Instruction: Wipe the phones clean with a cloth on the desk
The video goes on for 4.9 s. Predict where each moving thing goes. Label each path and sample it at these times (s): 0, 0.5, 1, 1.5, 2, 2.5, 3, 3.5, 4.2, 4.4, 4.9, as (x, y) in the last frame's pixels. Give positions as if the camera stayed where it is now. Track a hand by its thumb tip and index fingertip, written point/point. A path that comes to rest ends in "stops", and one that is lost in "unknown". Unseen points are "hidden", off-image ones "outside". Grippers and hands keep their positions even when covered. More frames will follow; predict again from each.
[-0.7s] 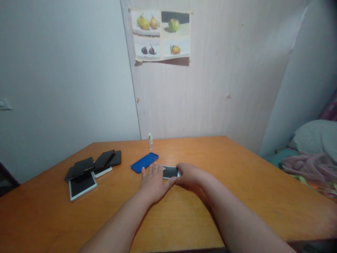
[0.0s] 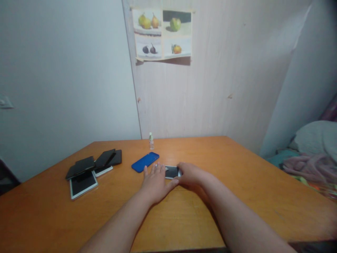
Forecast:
left hand: (176, 181)/(165, 166) (176, 181)/(163, 166) (177, 182)/(165, 166) (177, 182)/(164, 166) (177, 182)/(165, 166) (176, 182)/(162, 166) (177, 183)/(166, 167) (180, 190)/(171, 169) (178, 181)/(172, 173) (184, 188)/(179, 174) (180, 181)/(170, 169)

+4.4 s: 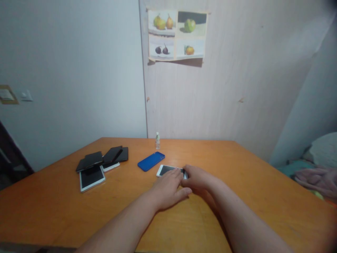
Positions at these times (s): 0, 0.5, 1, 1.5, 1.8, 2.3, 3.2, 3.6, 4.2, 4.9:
small white wiping cloth: hidden hidden hidden hidden hidden hidden (166, 174) hidden hidden (174, 170)
left hand: (191, 191)/(186, 176) (186, 183)/(176, 170) (186, 180)/(173, 166) (189, 182)/(176, 167) (190, 186)/(180, 173) (188, 183)/(173, 168) (195, 197)/(181, 173) (190, 191)/(174, 172) (191, 192)/(179, 173) (188, 185)/(181, 173)

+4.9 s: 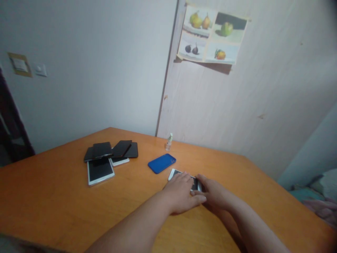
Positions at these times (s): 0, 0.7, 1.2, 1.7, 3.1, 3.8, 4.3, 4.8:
left hand: (207, 200)/(195, 182) (209, 199)/(198, 188) (203, 195)/(190, 178) (202, 196)/(188, 177) (203, 196)/(186, 176) (202, 195)/(184, 175) (204, 196)/(189, 179) (207, 203)/(197, 186)

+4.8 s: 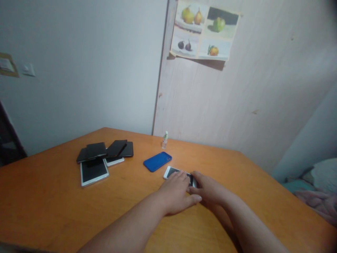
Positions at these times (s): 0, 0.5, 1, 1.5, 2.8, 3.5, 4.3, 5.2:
left hand: (202, 198)/(192, 182) (195, 189)/(183, 173) (199, 193)/(190, 180) (202, 202)/(195, 184) (199, 197)/(190, 182) (199, 199)/(190, 183) (198, 198)/(189, 181) (199, 201)/(190, 182)

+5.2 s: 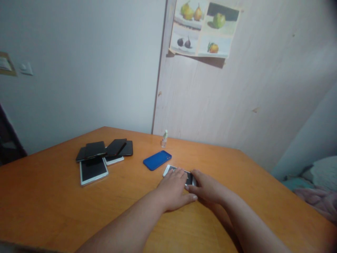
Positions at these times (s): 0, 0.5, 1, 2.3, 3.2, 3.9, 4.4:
small white wiping cloth: hidden hidden hidden (179, 173) (186, 177) (179, 173) (181, 171)
left hand: (198, 199)/(190, 180) (198, 200)/(190, 179) (198, 203)/(190, 179) (201, 202)/(194, 182) (196, 191)/(190, 170) (181, 182)/(181, 174) (182, 182)/(181, 174)
right hand: (188, 188)/(190, 181) (188, 188)/(190, 181) (188, 188)/(190, 181) (188, 188)/(190, 181) (189, 188)/(189, 179) (186, 176)/(180, 173) (182, 179)/(178, 176)

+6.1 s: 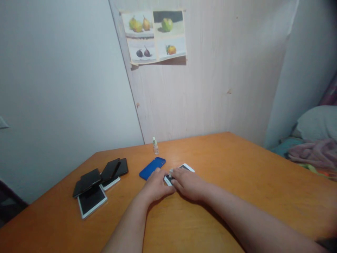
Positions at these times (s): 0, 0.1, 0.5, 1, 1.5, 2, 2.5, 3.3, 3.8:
small white wiping cloth: (172, 172) (167, 179) (171, 174) (168, 178) (168, 178) (168, 176) (172, 173) (176, 178) (177, 179)
right hand: (173, 180)/(171, 177) (172, 182)/(168, 180) (173, 181)/(169, 177) (172, 182)/(169, 178) (172, 185)/(167, 180) (171, 180)/(166, 175) (176, 182)/(172, 174) (182, 191)/(177, 179) (182, 188)/(178, 183)

